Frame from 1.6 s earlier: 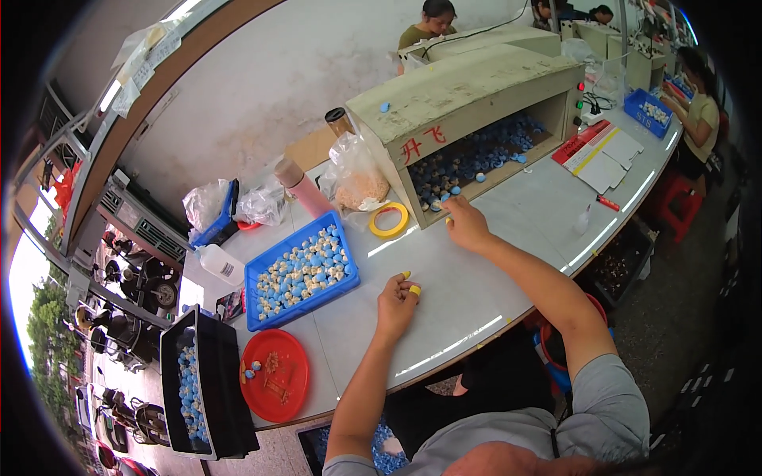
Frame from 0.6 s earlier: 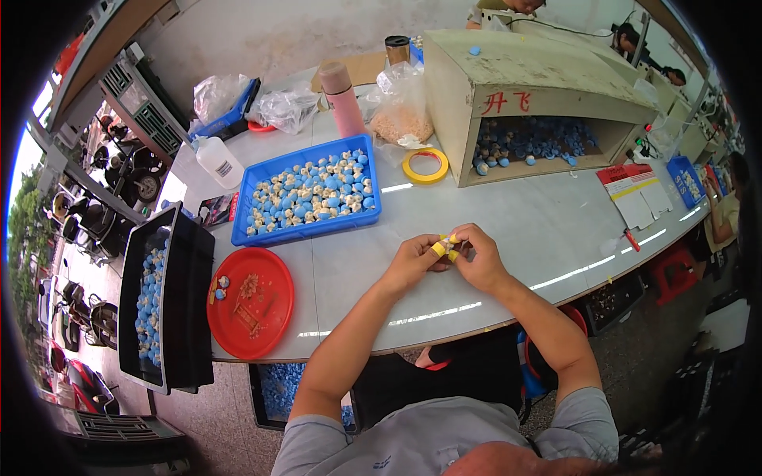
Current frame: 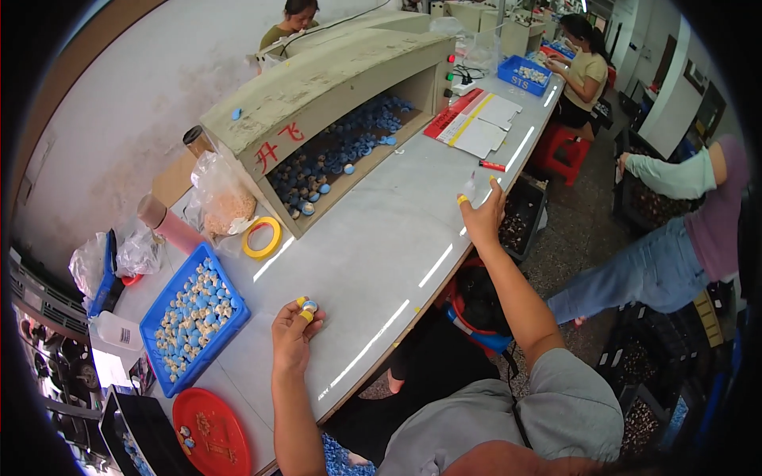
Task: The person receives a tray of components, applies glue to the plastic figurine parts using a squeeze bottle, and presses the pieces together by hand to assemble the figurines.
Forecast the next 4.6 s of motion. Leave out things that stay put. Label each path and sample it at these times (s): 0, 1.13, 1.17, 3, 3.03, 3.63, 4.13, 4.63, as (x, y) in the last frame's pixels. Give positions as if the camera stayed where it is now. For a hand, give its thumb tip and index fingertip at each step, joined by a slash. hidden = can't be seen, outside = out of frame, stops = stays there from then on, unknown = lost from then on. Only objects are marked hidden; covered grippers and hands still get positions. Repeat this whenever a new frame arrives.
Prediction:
blue and white figurine head: (310, 307) (326, 311) stops
small translucent glue squeeze bottle: (469, 190) (338, 305) (339, 306) (336, 314) (336, 314) (339, 314) (339, 318) (337, 312)
left hand: (310, 309)/(309, 300) (327, 316)/(328, 305) stops
right hand: (463, 196)/(493, 179) (342, 303)/(340, 289) (343, 304)/(341, 291) (339, 314)/(338, 305) stops

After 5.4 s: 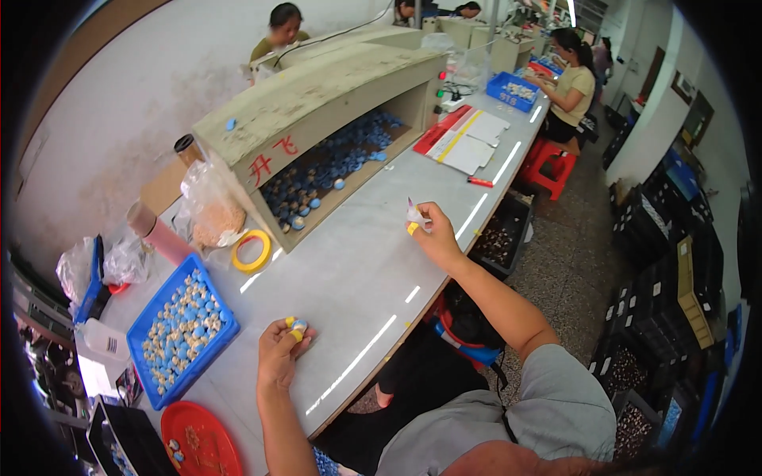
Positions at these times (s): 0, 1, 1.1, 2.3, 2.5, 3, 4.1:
blue and white figurine head: (300, 326) (307, 321) (307, 322) (285, 315) (286, 315) (277, 316) (295, 312)
small translucent glue squeeze bottle: (416, 217) (456, 193) stops
small blue plastic cap piece: hidden hidden hidden (317, 298) (302, 318) (289, 315) (299, 307)
left hand: (300, 328)/(300, 320) (308, 326)/(305, 316) (308, 326)/(306, 316) (285, 317)/(280, 310) (284, 316)/(279, 310) (278, 315)/(274, 311) (288, 314)/(288, 306)
right hand: (409, 224)/(414, 212) (390, 193)/(388, 185) (386, 183)/(383, 175) (319, 293)/(317, 291) (305, 319)/(302, 318) (296, 316)/(289, 307) (306, 308)/(299, 299)

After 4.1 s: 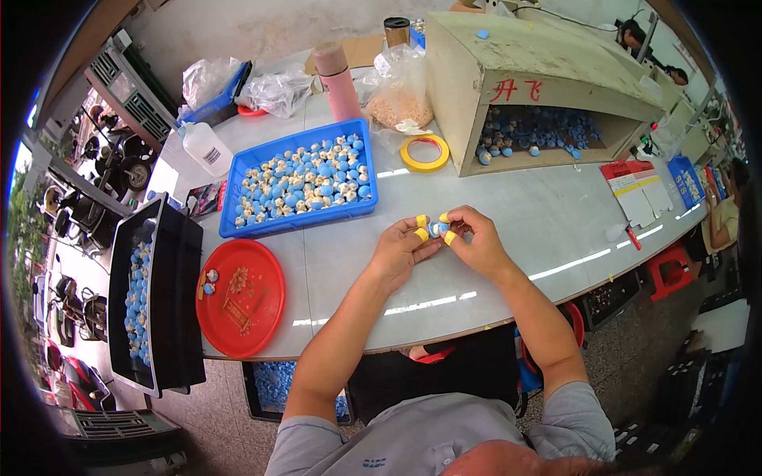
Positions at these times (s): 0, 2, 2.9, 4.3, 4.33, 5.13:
blue and white figurine head: (433, 230) (441, 237) (442, 237) (449, 239) (450, 239) hidden
left hand: (426, 228)/(428, 221) (435, 234)/(438, 228) (436, 235)/(438, 229) (445, 225)/(445, 229) stops
right hand: (447, 233)/(447, 221) (454, 236)/(448, 228) (454, 236)/(449, 229) (452, 223)/(457, 235) stops

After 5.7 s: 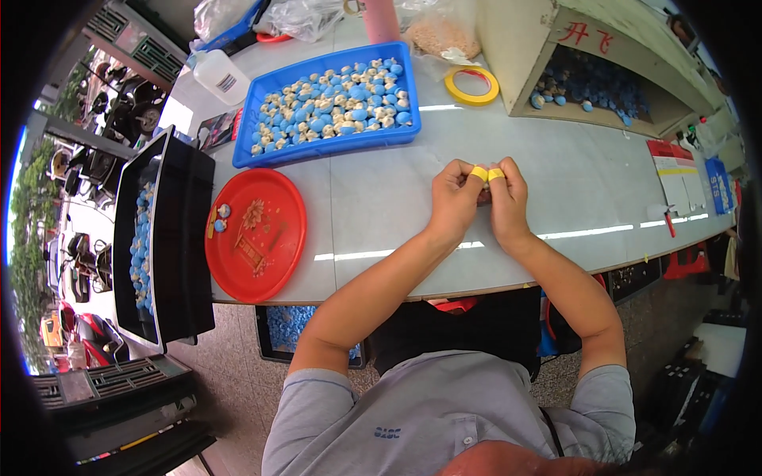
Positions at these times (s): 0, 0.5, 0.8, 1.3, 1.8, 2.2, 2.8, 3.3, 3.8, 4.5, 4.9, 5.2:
blue and white figurine head: hidden hidden (478, 163) (476, 167) (477, 171) (479, 178) stops
small blue plastic cap piece: hidden hidden (480, 162) (477, 165) (478, 170) (480, 177) stops
left hand: (483, 168)/(482, 174) (482, 166)/(480, 175) (475, 157)/(473, 160) (475, 165)/(473, 157) (475, 172)/(475, 166) (474, 179)/(476, 172) stops
right hand: (494, 168)/(499, 183) (491, 167)/(495, 183) (490, 162)/(486, 163) (487, 166)/(483, 160) (489, 173)/(484, 165) (489, 181)/(484, 173) (490, 181)/(486, 177) (489, 180)/(486, 176) (491, 176)/(485, 169) (490, 180)/(487, 175) stops

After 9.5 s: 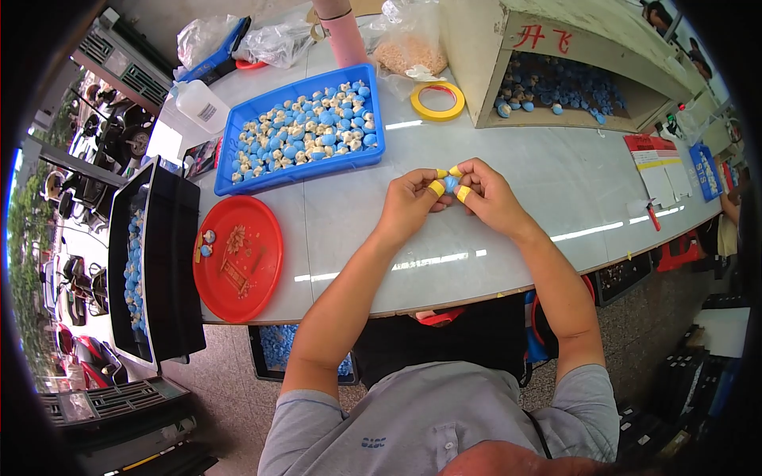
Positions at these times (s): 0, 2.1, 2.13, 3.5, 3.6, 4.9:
blue and white figurine head: (450, 184) (232, 240) (230, 242) hidden hidden hidden
small blue plastic cap piece: (451, 183) (231, 239) (229, 241) hidden hidden hidden
left hand: (442, 182)/(444, 174) (243, 231)/(231, 232) (237, 235)/(224, 235) (344, 100)/(342, 78) (324, 208)/(315, 189) (484, 178)/(495, 161)
right hand: (460, 190)/(457, 177) (460, 180)/(474, 174) (456, 180)/(470, 173) (554, 328)/(546, 329) (551, 344)/(541, 342) (556, 343)/(547, 342)

